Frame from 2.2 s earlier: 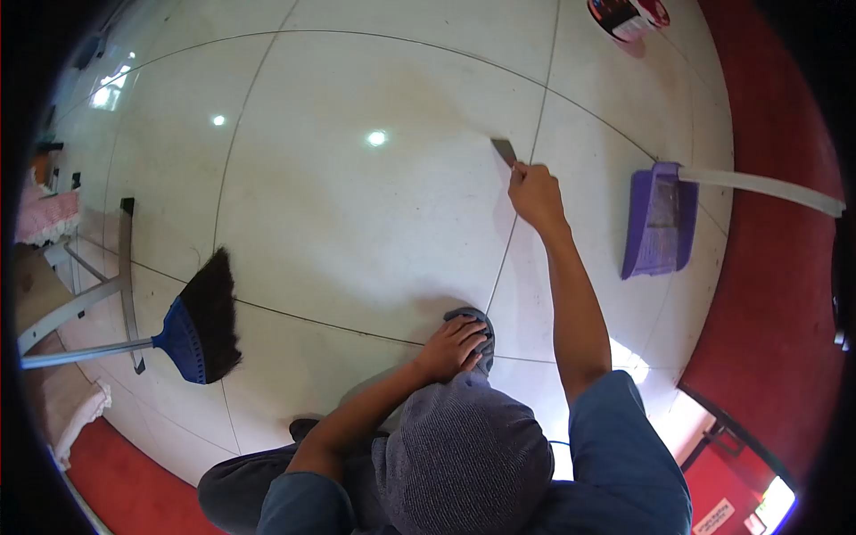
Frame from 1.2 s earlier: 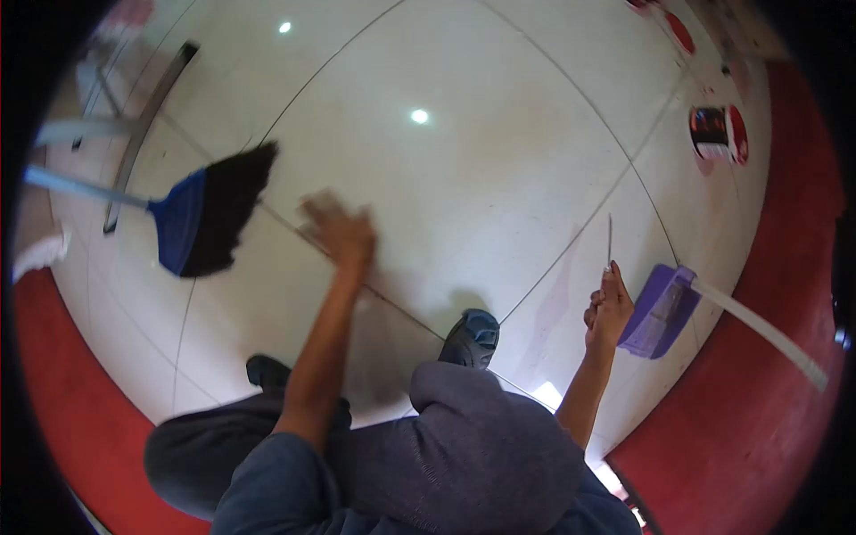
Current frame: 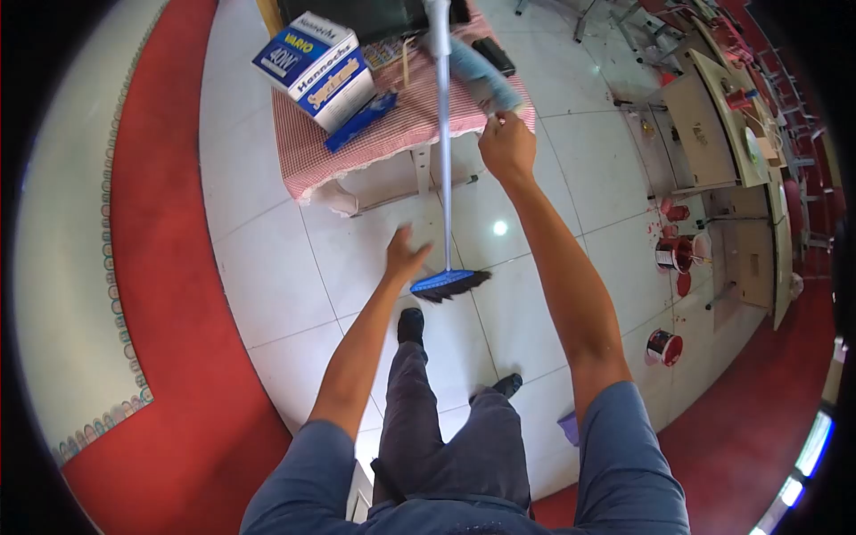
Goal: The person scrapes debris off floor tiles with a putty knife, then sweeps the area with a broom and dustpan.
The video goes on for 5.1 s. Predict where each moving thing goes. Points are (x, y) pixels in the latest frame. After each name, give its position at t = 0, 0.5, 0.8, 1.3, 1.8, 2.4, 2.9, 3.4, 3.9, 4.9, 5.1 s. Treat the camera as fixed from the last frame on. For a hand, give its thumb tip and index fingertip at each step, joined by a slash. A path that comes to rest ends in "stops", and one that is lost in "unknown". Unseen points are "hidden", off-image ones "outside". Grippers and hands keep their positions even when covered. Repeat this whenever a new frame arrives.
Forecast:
putty knife with yellowish handle: (498, 115) (458, 102) stops
blue broom with black bristles: (447, 281) (451, 281) (468, 290) (499, 357) (565, 427) (528, 443) (584, 408) (590, 222) (531, 300) (546, 269) (510, 210)
purple dustpan with long white handle: (570, 427) (570, 427) (570, 427) (570, 427) (570, 427) (590, 425) (545, 334) (422, 317) (426, 325) (453, 285) (440, 296)
left hand: (431, 246)/(411, 228) (440, 197)/(433, 209) (447, 256)/(444, 263) (538, 458)/(552, 457) (646, 467)/(668, 449) (651, 464)/(655, 462) (621, 407)/(625, 406) (446, 385)/(448, 384) (394, 358)/(391, 355) (460, 308)/(455, 306) (432, 327)/(425, 327)
right hand: (492, 122)/(499, 115) (469, 134)/(471, 121) (486, 165)/(495, 158) (570, 508)/(565, 499) outside outside (548, 530)/(552, 522) (592, 370)/(589, 364) (539, 433)/(549, 424) (615, 392)/(619, 373) (594, 340)/(595, 320)

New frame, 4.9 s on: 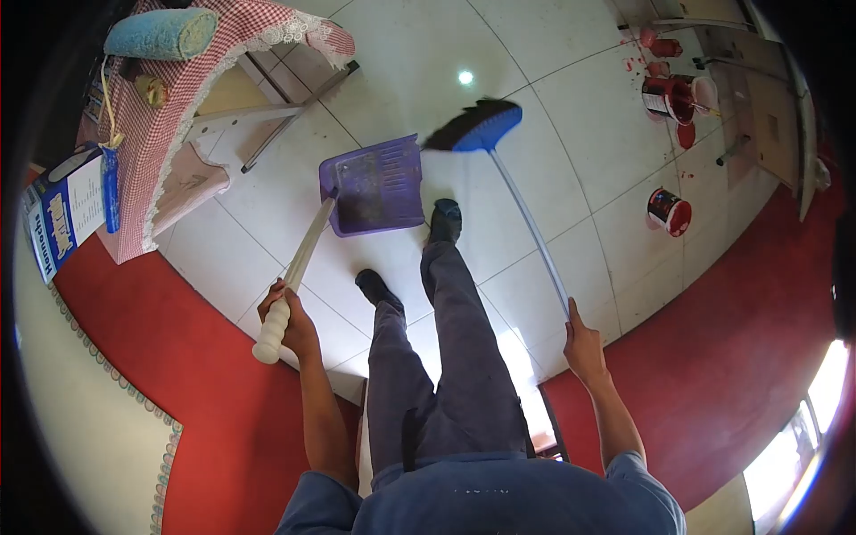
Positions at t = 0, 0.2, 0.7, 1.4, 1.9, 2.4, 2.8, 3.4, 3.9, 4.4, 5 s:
blue broom with black bristles: (483, 131) (418, 85) (363, 191) (444, 296) (428, 295) (537, 367) (492, 363) (425, 355) (279, 362) (304, 322) (468, 377)
purple dustpan with long white handle: (373, 186) (367, 203) (327, 257) (334, 248) (350, 251) (350, 251) (349, 241) (340, 250) (330, 255) (310, 255) (331, 240)
left hand: (288, 291)/(278, 294) (275, 318)/(267, 322) (246, 374)/(241, 375) (251, 375)/(245, 376) (255, 363)/(252, 363) (256, 360)/(253, 358) (260, 353)/(256, 351) (249, 358)/(246, 358) (231, 359)/(228, 358) (219, 357)/(216, 358) (234, 341)/(231, 340)
right hand: (567, 327)/(573, 297) (527, 250)/(526, 220) (469, 351)/(466, 322) (481, 440)/(488, 423) (464, 419)/(471, 403) (480, 476)/(495, 470) (449, 426)/(459, 417) (414, 439)/(429, 429) (324, 467)/(333, 454) (331, 420)/(340, 408) (441, 425)/(447, 416)

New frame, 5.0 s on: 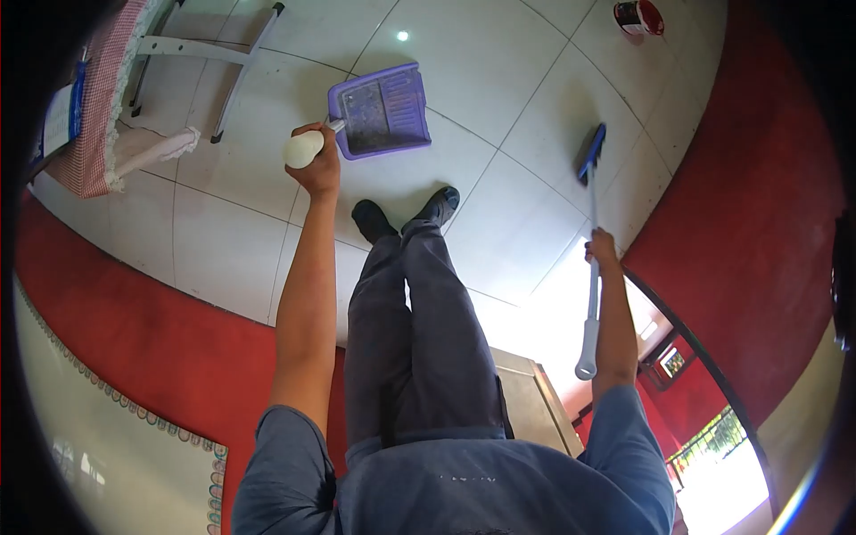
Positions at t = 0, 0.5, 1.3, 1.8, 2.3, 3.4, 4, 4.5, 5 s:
blue broom with black bristles: (591, 155) (473, 82) (411, 97) (458, 199) (308, 127) (197, 204) (532, 386) (527, 402) (563, 421)
purple dustpan with long white handle: (380, 112) (413, 96) (339, 112) (298, 164) (212, 184) (173, 198) (476, 351) (669, 406) (649, 437)
left hand: (327, 126)/(320, 127) (329, 99)/(322, 98) (265, 112)/(258, 109) (224, 176)/(219, 176) (176, 197)/(174, 198) (163, 209)/(156, 208) (406, 240)/(380, 207) (717, 366)/(716, 355) (682, 427)/(684, 423)
right hand: (591, 231)/(588, 225) (517, 282)/(518, 259) (427, 311)/(437, 287) (413, 309)/(427, 298) (323, 331)/(340, 310) (240, 357)/(250, 334) (477, 415)/(473, 422) (500, 441)/(500, 444) (537, 449)/(537, 448)

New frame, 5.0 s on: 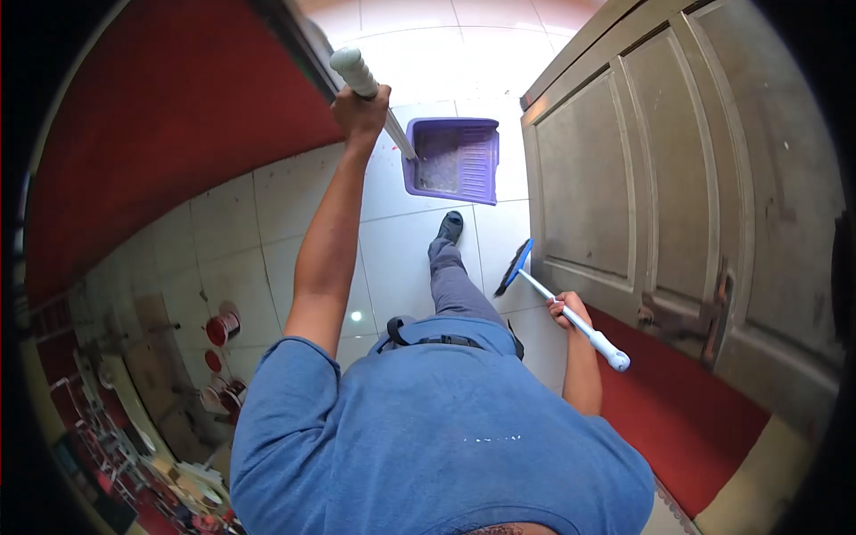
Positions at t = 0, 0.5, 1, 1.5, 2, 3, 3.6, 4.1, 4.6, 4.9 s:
blue broom with black bristles: (516, 266) (498, 155) (475, 31) outside outside outside outside (431, 19) (391, 173) (386, 286)
purple dustpan with long white handle: (452, 160) (426, 70) (374, 26) (279, 36) (287, 73) (303, 55) (426, 91) (455, 153) (431, 272) (417, 327)
left hand: (381, 88)/(372, 88) outside outside outside outside outside outside (521, 49)/(525, 47) (464, 246)/(469, 247) (454, 353)/(460, 355)
right hand: (555, 301)/(554, 301) (555, 169)/(552, 171) (526, 23)/(521, 27) outside outside outside outside (415, 3)/(416, 9) (367, 149)/(376, 157) (319, 264)/(326, 273)

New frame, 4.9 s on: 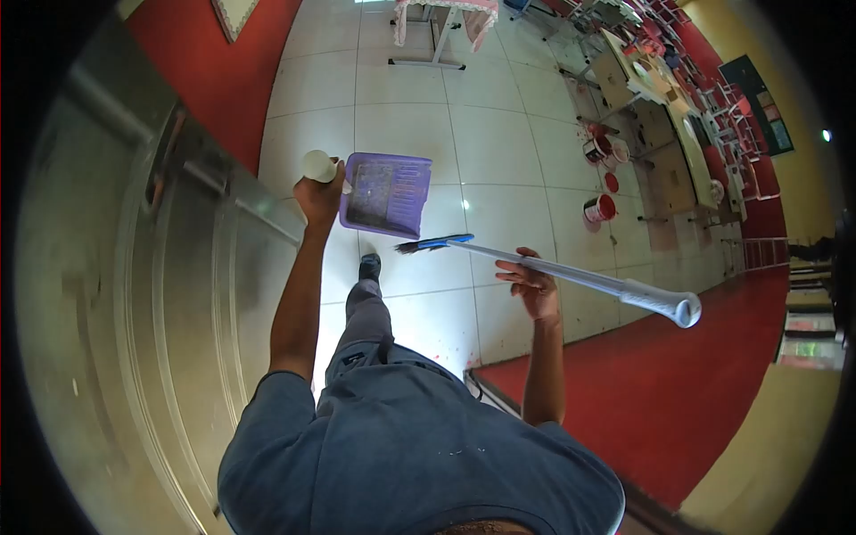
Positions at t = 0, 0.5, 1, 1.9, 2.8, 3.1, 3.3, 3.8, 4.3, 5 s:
putty knife with yellowish handle: hidden hidden outside outside outside outside outside (450, 1) (451, 3) (410, 60)
blue broom with black bristles: (440, 242) (458, 174) (476, 106) (473, 94) (472, 99) (476, 88) (473, 86) (475, 82) (464, 92) (464, 92)
purple dustpan with long white handle: (387, 194) (425, 110) (428, 84) stops
left hand: (340, 165)/(332, 163) (435, 29)/(427, 28) (462, 4)/outside (458, 11)/(450, 8) outside outside outside (459, 7)/(452, 8) (458, 9)/(452, 12) (268, 174)/(266, 193)
right hand: (532, 263)/(518, 251) (528, 75)/(527, 82) (496, 6)/(499, 12) (471, 7)/(475, 10) (482, 28)/(487, 31) (474, 11)/(480, 13) (469, 4)/outside (461, 7)/outside (466, 11)/(469, 5) (393, 62)/(398, 65)

